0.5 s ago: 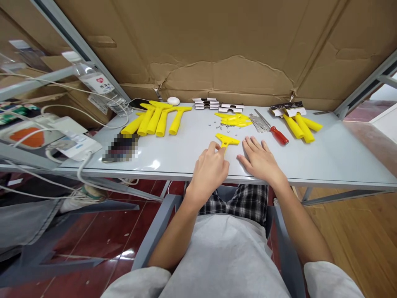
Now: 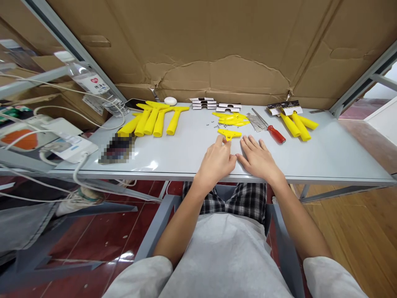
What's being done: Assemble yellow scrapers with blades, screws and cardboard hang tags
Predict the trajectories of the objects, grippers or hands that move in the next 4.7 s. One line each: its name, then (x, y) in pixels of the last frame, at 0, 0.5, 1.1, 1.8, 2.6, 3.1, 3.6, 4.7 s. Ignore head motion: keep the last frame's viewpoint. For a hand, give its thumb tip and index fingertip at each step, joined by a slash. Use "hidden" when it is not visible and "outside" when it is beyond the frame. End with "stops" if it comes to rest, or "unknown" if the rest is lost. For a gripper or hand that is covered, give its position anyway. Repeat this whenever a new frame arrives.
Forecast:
metal scraper blade: hidden hidden hidden (258, 125) (242, 116) (232, 127) (231, 127) (230, 130)
left hand: (230, 154)/(231, 148) (210, 141)/(209, 134) (208, 148)/(206, 139) (208, 148)/(206, 139) (210, 139)/(208, 136) (222, 132)/(222, 131) (221, 127)/(225, 123) (220, 128)/(224, 127)
right hand: (237, 154)/(240, 140) (236, 153)/(241, 139) (243, 128)/(242, 127) (256, 121)/(256, 119) (247, 117)/(244, 119) (240, 125)/(235, 127) unknown

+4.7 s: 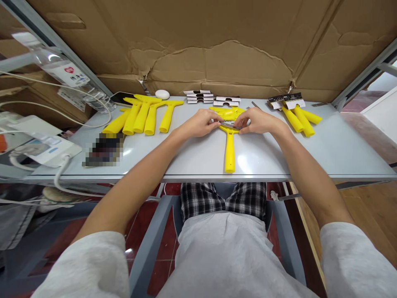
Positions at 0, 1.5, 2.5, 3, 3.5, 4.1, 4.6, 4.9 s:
left hand: (219, 124)/(223, 123) (219, 129)/(222, 127) (219, 127)/(221, 128) (210, 113)/(215, 105) (209, 117)/(213, 115) stops
right hand: (241, 133)/(233, 128) (242, 132)/(236, 129) (243, 129)/(237, 128) (247, 117)/(241, 116) (241, 116)/(236, 114) (238, 114)/(236, 117) (235, 118)/(233, 118) (235, 116)/(234, 118)

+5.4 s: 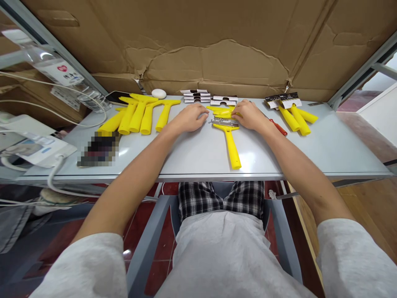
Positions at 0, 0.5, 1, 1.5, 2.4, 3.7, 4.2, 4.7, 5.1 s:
yellow plastic clamp plate: (224, 115) (217, 102) (212, 96) (223, 111) (226, 112) (225, 125) stops
left hand: (206, 115)/(209, 115) (218, 111)/(217, 105) (219, 101)/(218, 103) (222, 115)/(217, 110) (217, 114)/(212, 114) (218, 128)/(219, 122) (218, 129)/(219, 124) (215, 128)/(218, 122) (215, 127)/(218, 122)
right hand: (233, 115)/(232, 117) (225, 100)/(226, 107) (215, 105)/(219, 107) (227, 112)/(226, 102) (234, 116)/(237, 114) (230, 126)/(233, 124) (231, 126)/(232, 125) (233, 130)/(231, 122) (232, 130)/(230, 125)

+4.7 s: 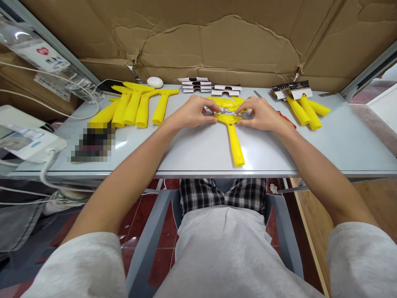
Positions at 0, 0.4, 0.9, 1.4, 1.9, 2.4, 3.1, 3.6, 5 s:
left hand: (217, 121)/(220, 114) (217, 119)/(220, 114) (220, 120)/(221, 114) (220, 121)/(220, 115) (219, 121)/(220, 115) (222, 121)/(220, 114) (221, 121)/(219, 114) (221, 121)/(218, 114) (212, 141)/(207, 129)
right hand: (236, 123)/(234, 115) (235, 123)/(233, 118) (235, 122)/(234, 119) (236, 121)/(234, 120) (237, 121)/(235, 120) (236, 121)/(234, 119) (236, 120)/(234, 120) (237, 120)/(234, 119) (247, 141)/(249, 126)

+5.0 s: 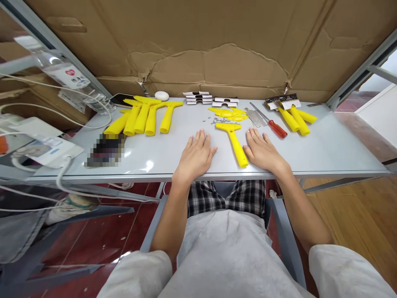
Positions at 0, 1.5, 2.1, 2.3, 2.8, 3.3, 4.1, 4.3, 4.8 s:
small metal screw: hidden hidden hidden hidden hidden (209, 123) (212, 124) (212, 125) (219, 121)
left hand: (213, 147)/(208, 136) (214, 148)/(208, 136) (214, 148)/(208, 136) (212, 145)/(208, 138) (208, 123)/(210, 125) (209, 124)/(209, 126) (209, 125)/(211, 128) (209, 125)/(210, 128) (218, 122)/(218, 122)
right hand: (245, 146)/(246, 133) (245, 146)/(246, 133) (244, 146)/(245, 133) (243, 146)/(244, 135) (245, 116)/(244, 117) (243, 113)/(235, 114) (241, 116)/(234, 117) stops

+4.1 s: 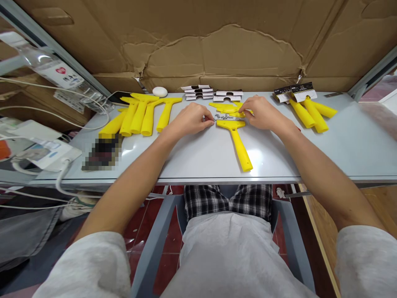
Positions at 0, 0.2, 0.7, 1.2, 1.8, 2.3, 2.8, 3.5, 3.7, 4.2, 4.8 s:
small metal screw: (214, 122) (214, 122) (221, 118) (224, 121) (221, 125) (220, 124) (220, 125) (222, 125) (222, 125) (222, 125) hidden
left hand: (211, 122)/(212, 125) (210, 123)/(212, 125) (219, 119)/(220, 119) (223, 122)/(224, 122) (222, 128)/(223, 119) (220, 127)/(221, 123) (220, 127)/(222, 122) (221, 127)/(225, 124) (221, 127)/(224, 124) (220, 127)/(224, 125) (220, 124)/(224, 119)
right hand: (246, 112)/(238, 113) (246, 112)/(238, 112) (243, 112)/(235, 114) (244, 113)/(234, 115) (237, 119)/(224, 121) (236, 120)/(224, 124) (237, 119)/(225, 121) (239, 119)/(228, 119) (240, 119)/(228, 119) (238, 118)/(228, 119) (249, 112)/(237, 108)

